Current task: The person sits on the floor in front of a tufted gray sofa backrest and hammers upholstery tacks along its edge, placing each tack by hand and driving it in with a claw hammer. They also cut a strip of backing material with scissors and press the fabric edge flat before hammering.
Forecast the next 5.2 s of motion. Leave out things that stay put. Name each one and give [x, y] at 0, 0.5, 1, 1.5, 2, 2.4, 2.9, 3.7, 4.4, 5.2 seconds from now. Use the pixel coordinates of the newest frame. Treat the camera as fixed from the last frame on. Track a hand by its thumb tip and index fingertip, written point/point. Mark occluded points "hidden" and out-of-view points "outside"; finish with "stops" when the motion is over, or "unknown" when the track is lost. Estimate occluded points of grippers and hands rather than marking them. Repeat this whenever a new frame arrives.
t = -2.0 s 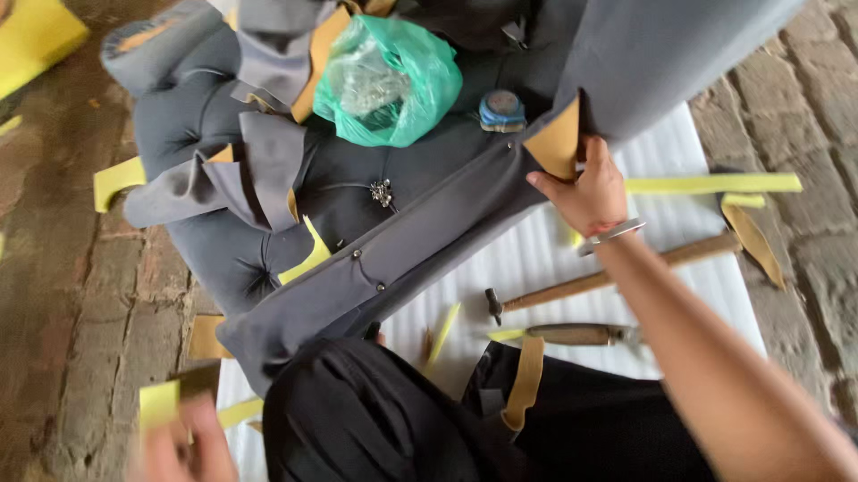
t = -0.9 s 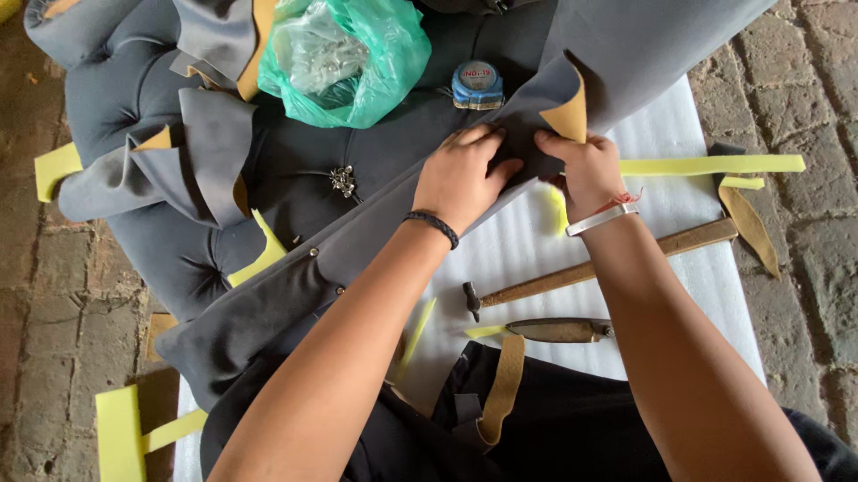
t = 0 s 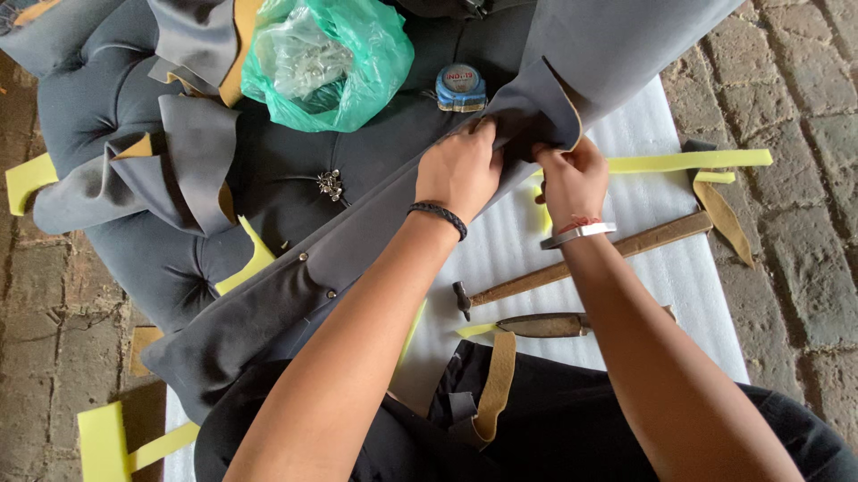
large metal scissors: [581, 324] [581, 324] [581, 324] [606, 321] [517, 274] [488, 192] [491, 161] [625, 255] [596, 231] [596, 231]
long gray fabric strip with tan backing: [365, 230] [365, 230] [367, 234] [354, 235] [347, 228] [347, 228] [348, 225] [362, 229] [354, 230] [353, 232]
small tan fabric offcut: hidden hidden hidden hidden hidden hidden hidden [407, 94] [398, 118] [398, 118]
left hand: [494, 151]/[490, 129] [516, 183]/[507, 114] [507, 123]/[484, 129] [460, 99]/[458, 113] [451, 99]/[445, 125] [450, 96]/[453, 121] [450, 96]/[451, 120] [431, 96]/[377, 67] [477, 147]/[476, 114] [469, 160]/[463, 118]
right hand: [543, 142]/[552, 141] [539, 130]/[538, 138] [654, 324]/[646, 307] [634, 344]/[648, 335] [533, 316]/[529, 343] [474, 239]/[483, 259] [481, 215]/[500, 234] [637, 291]/[662, 281] [494, 136]/[507, 154] [498, 137]/[499, 124]

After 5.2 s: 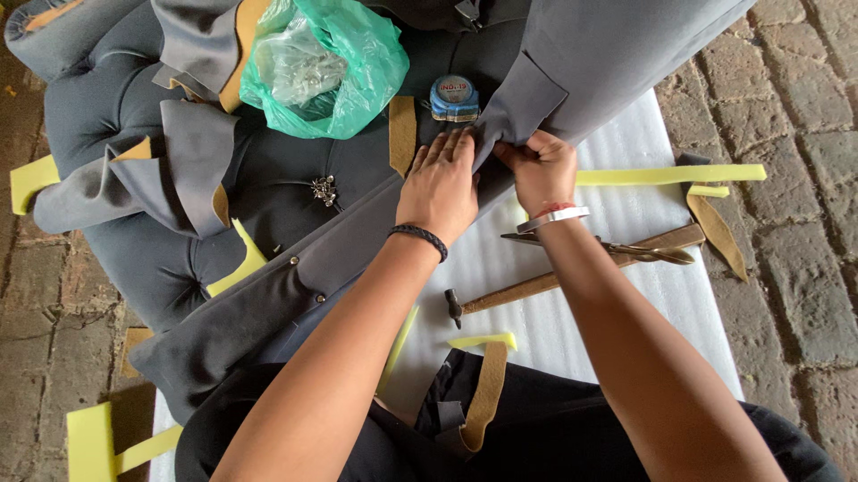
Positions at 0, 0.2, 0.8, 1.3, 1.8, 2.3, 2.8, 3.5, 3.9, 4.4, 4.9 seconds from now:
left hand: [470, 172]/[465, 131] [474, 162]/[475, 125] [468, 189]/[472, 137] [449, 214]/[430, 155] [435, 197]/[433, 152] [445, 201]/[435, 153] [430, 182]/[426, 170] [422, 212]/[410, 189] [426, 200]/[416, 184] [428, 194]/[414, 180] [424, 188]/[429, 153]
right hand: [499, 150]/[500, 137] [512, 145]/[516, 139] [503, 127]/[512, 150] [505, 130]/[515, 147] [501, 117]/[512, 137] [479, 137]/[487, 155] [477, 154]/[498, 131] [439, 194]/[444, 205] [444, 175]/[459, 181] [450, 184]/[456, 186] [465, 171]/[464, 170]

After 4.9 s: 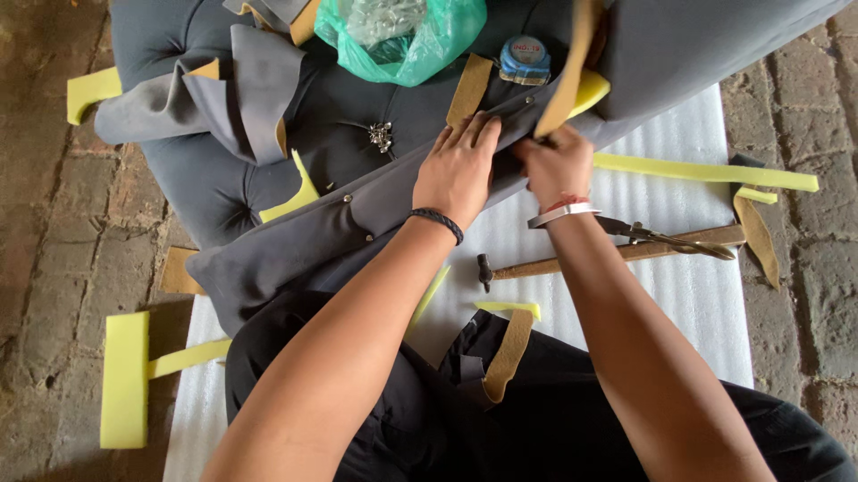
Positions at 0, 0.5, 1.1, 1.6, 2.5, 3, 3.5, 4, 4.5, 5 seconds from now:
long gray fabric strip with tan backing: [399, 190] [410, 191] [413, 196] [413, 196] [416, 196] [412, 185] [422, 181] [423, 184] [412, 196] [409, 198]
left hand: [483, 153]/[494, 118] [534, 154]/[531, 109] [557, 126]/[556, 96] [553, 180]/[554, 107] [532, 195]/[562, 132] [381, 141]/[384, 139] [393, 117]/[392, 114] [391, 108]/[390, 107] [508, 129]/[507, 124] [521, 127]/[521, 117]
right hand: [525, 142]/[523, 141] [561, 116]/[593, 104] [604, 117]/[619, 131] [571, 114]/[570, 135] [568, 121]/[583, 128] [561, 124]/[595, 132] [566, 123]/[598, 133] [565, 124]/[600, 137] [559, 128]/[596, 141] [556, 131]/[593, 142]

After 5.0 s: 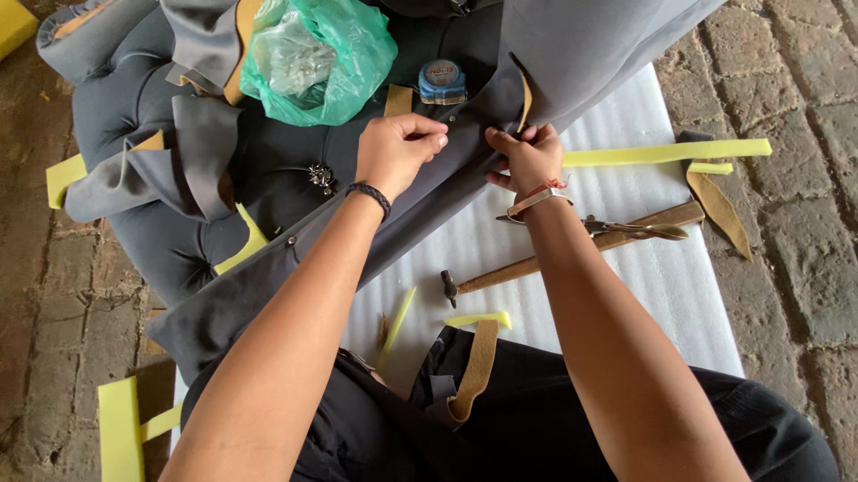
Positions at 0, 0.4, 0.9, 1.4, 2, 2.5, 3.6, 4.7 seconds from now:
wooden-handled hammer: [574, 250] [574, 250] [574, 250] [574, 250] [574, 250] [569, 256] [594, 198] [597, 217]
silver upholstery tack: [444, 137] [477, 137] [488, 147] stops
left hand: [445, 136]/[446, 126] [478, 140]/[476, 124] [485, 156]/[484, 141] [477, 158]/[478, 144] [475, 158]/[474, 146] [476, 158]/[475, 149] [484, 159]/[480, 146] [482, 160]/[479, 143]
right hand: [488, 133]/[526, 138] [488, 134]/[526, 140] [486, 134]/[524, 142] [483, 137]/[519, 142] [481, 138]/[514, 140] [533, 290]/[514, 254] [582, 196]/[590, 210] [571, 209]/[583, 214]

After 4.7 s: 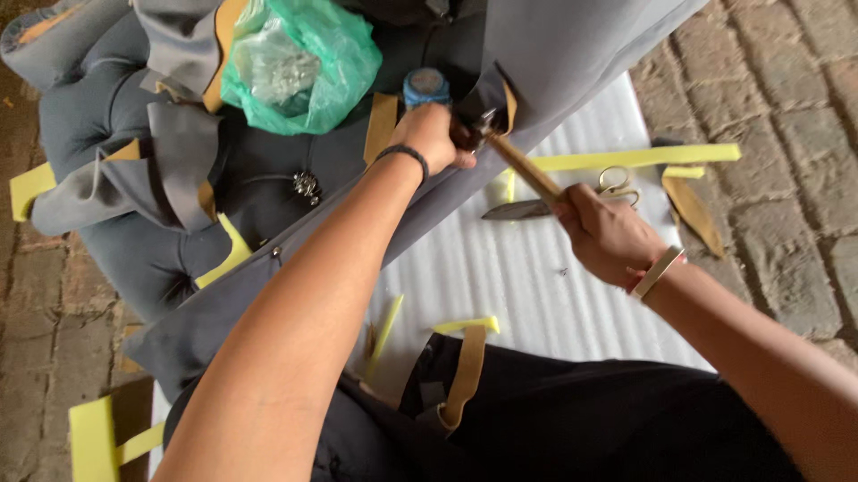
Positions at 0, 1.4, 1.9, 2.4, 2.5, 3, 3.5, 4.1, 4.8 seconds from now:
wooden-handled hammer: [583, 218] [586, 219] [580, 208] [573, 213] [570, 218] [556, 270] stops
left hand: [470, 164]/[466, 147] [476, 184]/[452, 129] [475, 184]/[448, 130] [462, 165]/[445, 128] [451, 153]/[441, 125] [373, 175]/[358, 185] [374, 176]/[367, 179] [393, 175]/[388, 167] [174, 335]/[167, 331]
right hand: [559, 210]/[569, 215] [562, 209]/[577, 221] [559, 200]/[560, 199] [552, 211]/[574, 214] [552, 224]/[573, 225] [528, 290]/[515, 263] [368, 205]/[363, 157] [391, 206]/[386, 156] [378, 188]/[373, 144]

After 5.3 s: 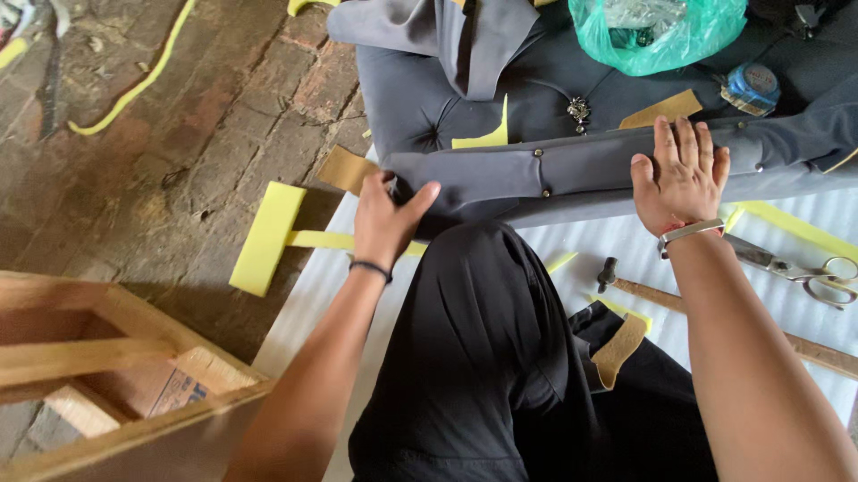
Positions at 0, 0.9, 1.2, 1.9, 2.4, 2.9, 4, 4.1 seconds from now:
long gray fabric strip with tan backing: [597, 167] [620, 167] [599, 156] [592, 155] [622, 184] [612, 180] stops
silver upholstery tack: hidden hidden hidden hidden hidden hidden [571, 112] [632, 119]
left hand: [434, 189]/[385, 171] [408, 224]/[393, 207] [442, 204]/[422, 175] [432, 221]/[417, 199] [422, 214]/[403, 192] [609, 134]/[616, 141] [572, 106]/[568, 108] [626, 119]/[624, 111]
right hand: [639, 160]/[666, 119] [502, 192]/[489, 157] [473, 202]/[461, 157] [447, 194]/[456, 140] [514, 203]/[530, 153] [664, 181]/[690, 144] [654, 188]/[684, 147] [675, 194]/[705, 150]

